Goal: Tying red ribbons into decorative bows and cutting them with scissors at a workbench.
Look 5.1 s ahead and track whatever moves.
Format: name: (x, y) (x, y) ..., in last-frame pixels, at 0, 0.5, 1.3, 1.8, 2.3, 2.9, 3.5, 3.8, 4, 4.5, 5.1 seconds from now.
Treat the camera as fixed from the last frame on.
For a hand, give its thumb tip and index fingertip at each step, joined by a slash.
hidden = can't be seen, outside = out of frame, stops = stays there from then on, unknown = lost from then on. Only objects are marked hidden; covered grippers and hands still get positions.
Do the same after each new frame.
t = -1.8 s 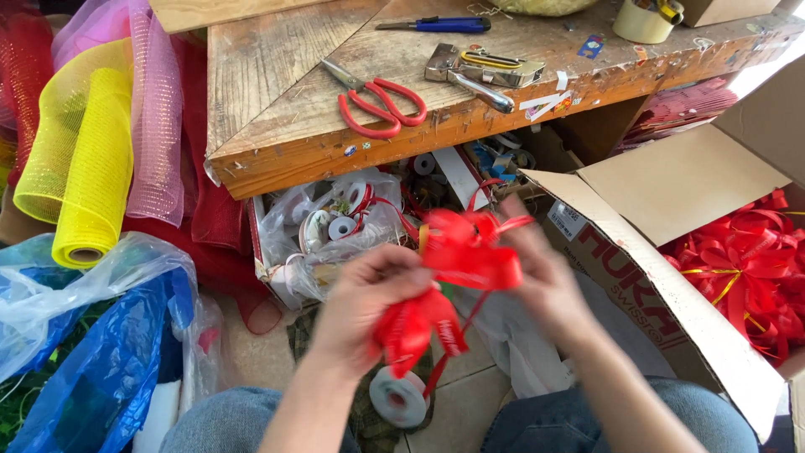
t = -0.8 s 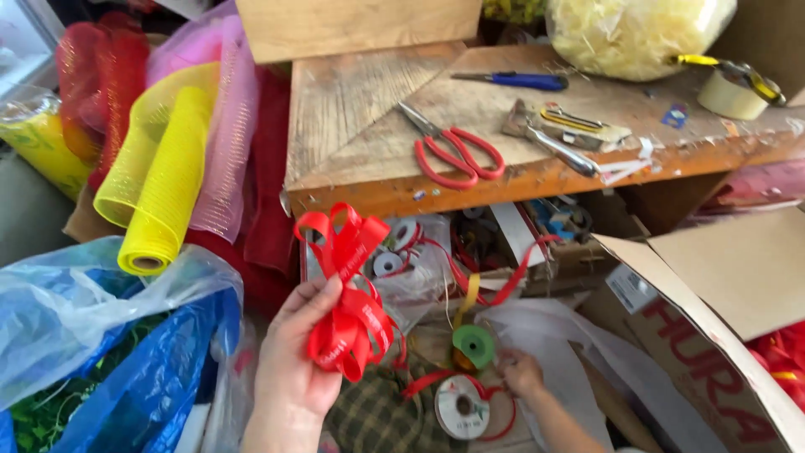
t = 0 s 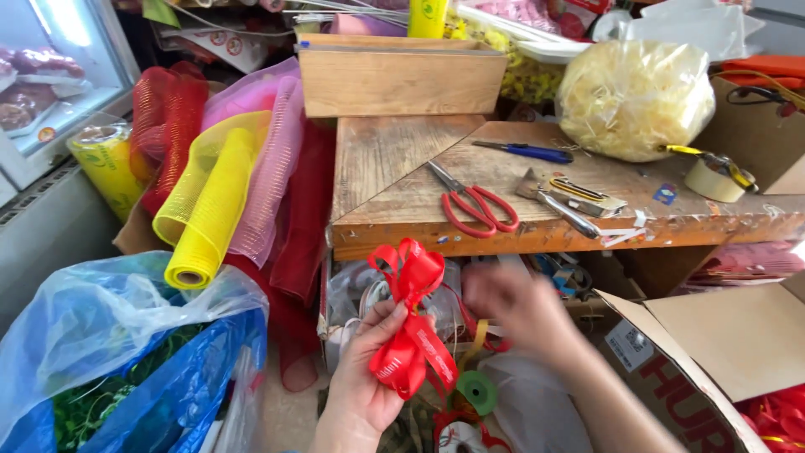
red ribbon bow: (407, 315) (377, 300) (375, 309) (352, 302) (405, 313) (499, 361) (493, 353) (524, 360) (530, 364) (518, 370) (520, 371)
red-handled scissors: (470, 201) (489, 217) (466, 410) (477, 204) (491, 198) stops
left hand: (401, 311)/(392, 311) (368, 297)/(364, 298) (365, 301)/(364, 301) (347, 293)/(346, 291) (397, 301)/(388, 300) (487, 351)/(476, 347) (485, 345)/(473, 348) (502, 362)/(498, 361) (514, 366)/(509, 371) (517, 359)/(514, 350) (507, 355)/(502, 345)
right hand: (471, 291)/(465, 278) (500, 242)/(501, 214) (495, 402)/(439, 433) (463, 207)/(487, 200) (491, 303)/(477, 303) (529, 365)/(519, 362) (528, 380)/(521, 363) (522, 390)/(522, 358) (529, 386)/(514, 374) (562, 367)/(550, 354) (538, 389)/(537, 377)

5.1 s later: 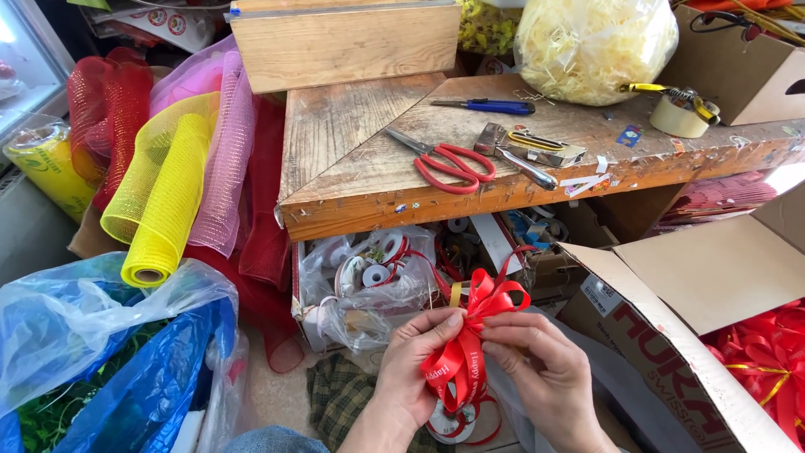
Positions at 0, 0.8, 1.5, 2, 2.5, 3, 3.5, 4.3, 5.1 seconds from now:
red ribbon bow: (469, 333) (485, 343) (509, 328) (481, 331) (490, 340) (507, 357) (487, 329) (496, 337) (494, 335)
left hand: (459, 318)/(455, 308) (479, 331)/(480, 314) (486, 349)/(501, 341) (473, 329)/(468, 321) (483, 341)/(482, 330) (502, 364)/(501, 353) (475, 332)/(474, 324) (485, 343)/(486, 335) (488, 341)/(488, 335)
right hand: (484, 349)/(481, 337) (507, 329)/(503, 334) (504, 354)/(522, 360) (506, 341)/(507, 313) (521, 318)/(514, 322) (547, 299)/(535, 285) (504, 354)/(505, 340) (506, 348)/(507, 339) (508, 351)/(499, 343)

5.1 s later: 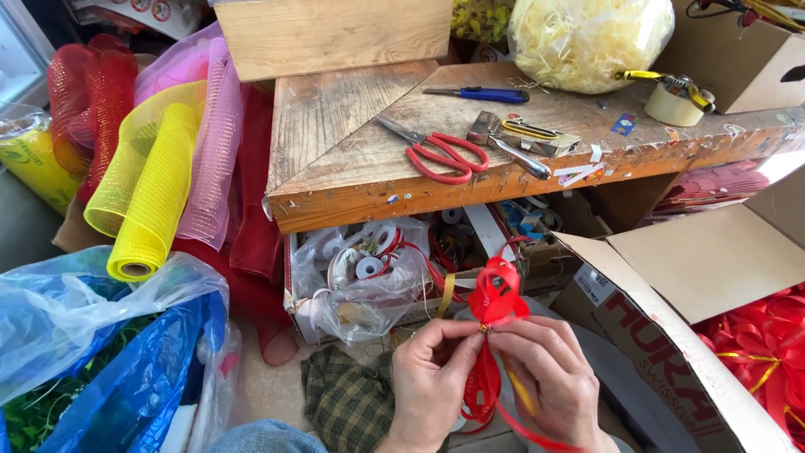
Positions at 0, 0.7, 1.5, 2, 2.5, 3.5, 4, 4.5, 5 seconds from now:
red ribbon bow: (488, 330) (498, 335) (482, 332) (481, 354) (474, 342) (504, 344) (516, 379) (503, 361) (500, 355)
left hand: (483, 335)/(482, 329) (489, 342)/(490, 336) (476, 336)/(477, 328) (472, 352)/(472, 337) (456, 323)/(462, 316) (491, 347)/(491, 342) (506, 351)/(493, 329) (479, 328)/(488, 310) (499, 355)/(487, 347)
right hand: (502, 346)/(493, 338) (509, 340)/(510, 333) (507, 334)/(507, 319) (601, 309)/(595, 308) (740, 362)/(739, 365) (535, 326)/(512, 319) (528, 358)/(509, 325) (524, 352)/(515, 335) (518, 344)/(529, 346)

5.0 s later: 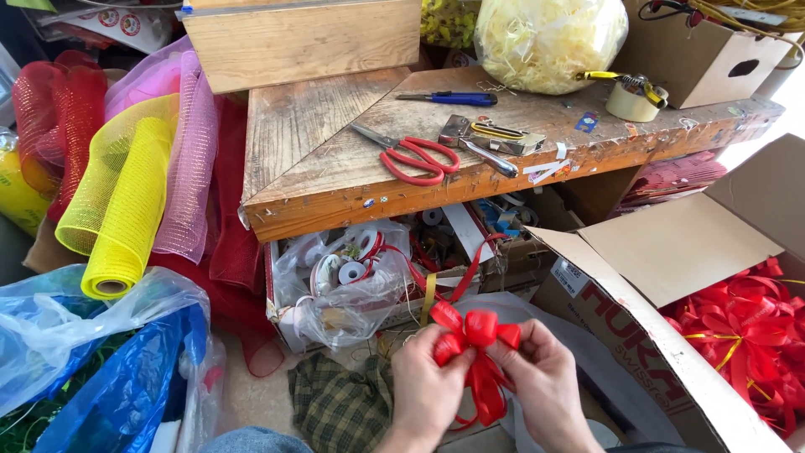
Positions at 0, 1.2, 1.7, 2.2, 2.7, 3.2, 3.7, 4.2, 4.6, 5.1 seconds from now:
red ribbon bow: (477, 352) (488, 363) (470, 362) (476, 356) (468, 357) (482, 351) (538, 325) (546, 328) (500, 375) (341, 291)
left hand: (475, 352)/(463, 345) (490, 368)/(485, 342) (463, 349)/(464, 343) (477, 364)/(474, 348) (470, 354)/(467, 336) (465, 361)/(457, 328) (457, 387)/(462, 354) (502, 406)/(496, 356) (483, 370)/(470, 361) (349, 321)/(341, 265)
right hand: (493, 340)/(504, 341) (506, 345)/(491, 337) (497, 347)/(504, 336) (491, 366)/(492, 313) (495, 360)/(487, 327) (537, 332)/(530, 298) (566, 329)/(561, 296) (577, 331)/(571, 301) (556, 303)/(551, 293) (413, 169)/(426, 154)

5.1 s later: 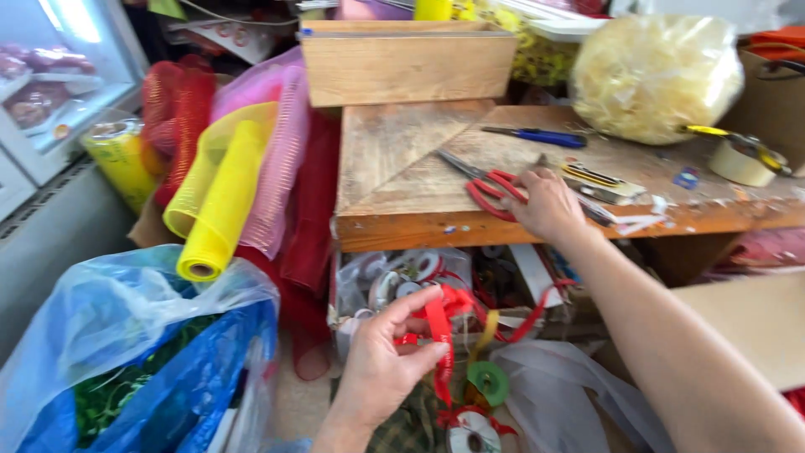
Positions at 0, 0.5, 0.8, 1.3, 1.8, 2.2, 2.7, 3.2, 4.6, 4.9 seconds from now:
red ribbon bow: (438, 317) (415, 306) (469, 322) (471, 329) (470, 320) (434, 299) (469, 314) (468, 314) (430, 364) (421, 357)
red-handled scissors: (488, 186) (533, 243) (569, 403) (535, 434) (534, 433) (534, 432) (531, 412) (527, 411) (533, 266) (462, 176)
left hand: (444, 349)/(440, 291) (448, 350)/(440, 279) (485, 373)/(470, 277) (493, 387)/(489, 291) (491, 382)/(483, 289) (475, 354)/(445, 267) (507, 367)/(472, 283) (503, 370)/(474, 281) (395, 288)/(410, 317) (388, 284)/(403, 315)
right hand: (504, 204)/(517, 190) (545, 290)/(545, 229) (568, 444)/(544, 417) outside/(510, 448) (538, 452)/(509, 443) (557, 444)/(524, 444) (561, 421)/(505, 432) (559, 428)/(509, 430) (520, 265)/(558, 253) (463, 179)/(480, 157)

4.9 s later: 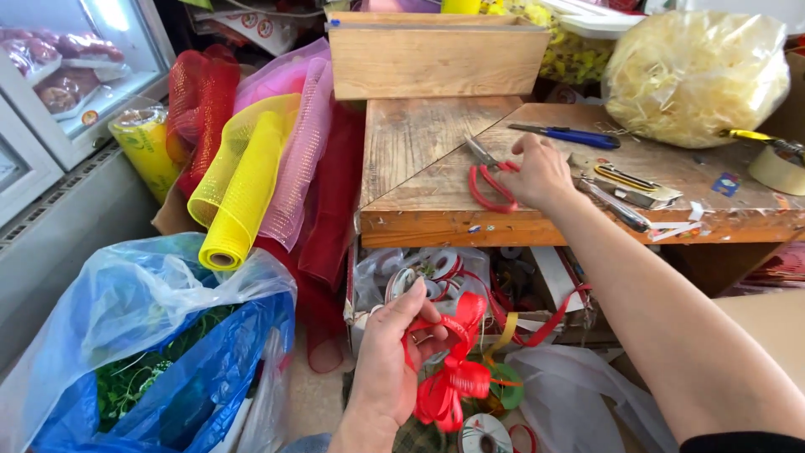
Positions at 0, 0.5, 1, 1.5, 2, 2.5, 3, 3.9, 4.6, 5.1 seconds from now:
red ribbon bow: (453, 362) (538, 425) hidden hidden hidden hidden hidden hidden hidden hidden
length of red ribbon from a white spool: hidden outside outside outside outside (607, 446) (649, 451) (571, 363) (607, 374) (632, 381)
left hand: (419, 284)/(434, 317) (510, 333)/(509, 366) (534, 343)/(538, 347) (512, 340)/(518, 344) (595, 410)/(589, 445) (601, 428)/(603, 430) (604, 447)/(606, 421) (553, 372)/(550, 364) unknown
right hand: (495, 176)/(514, 154) (563, 406)/(555, 402) (644, 430)/(631, 415) outside (620, 440)/(618, 430) (607, 413)/(597, 407) (650, 417)/(627, 413) outside unknown

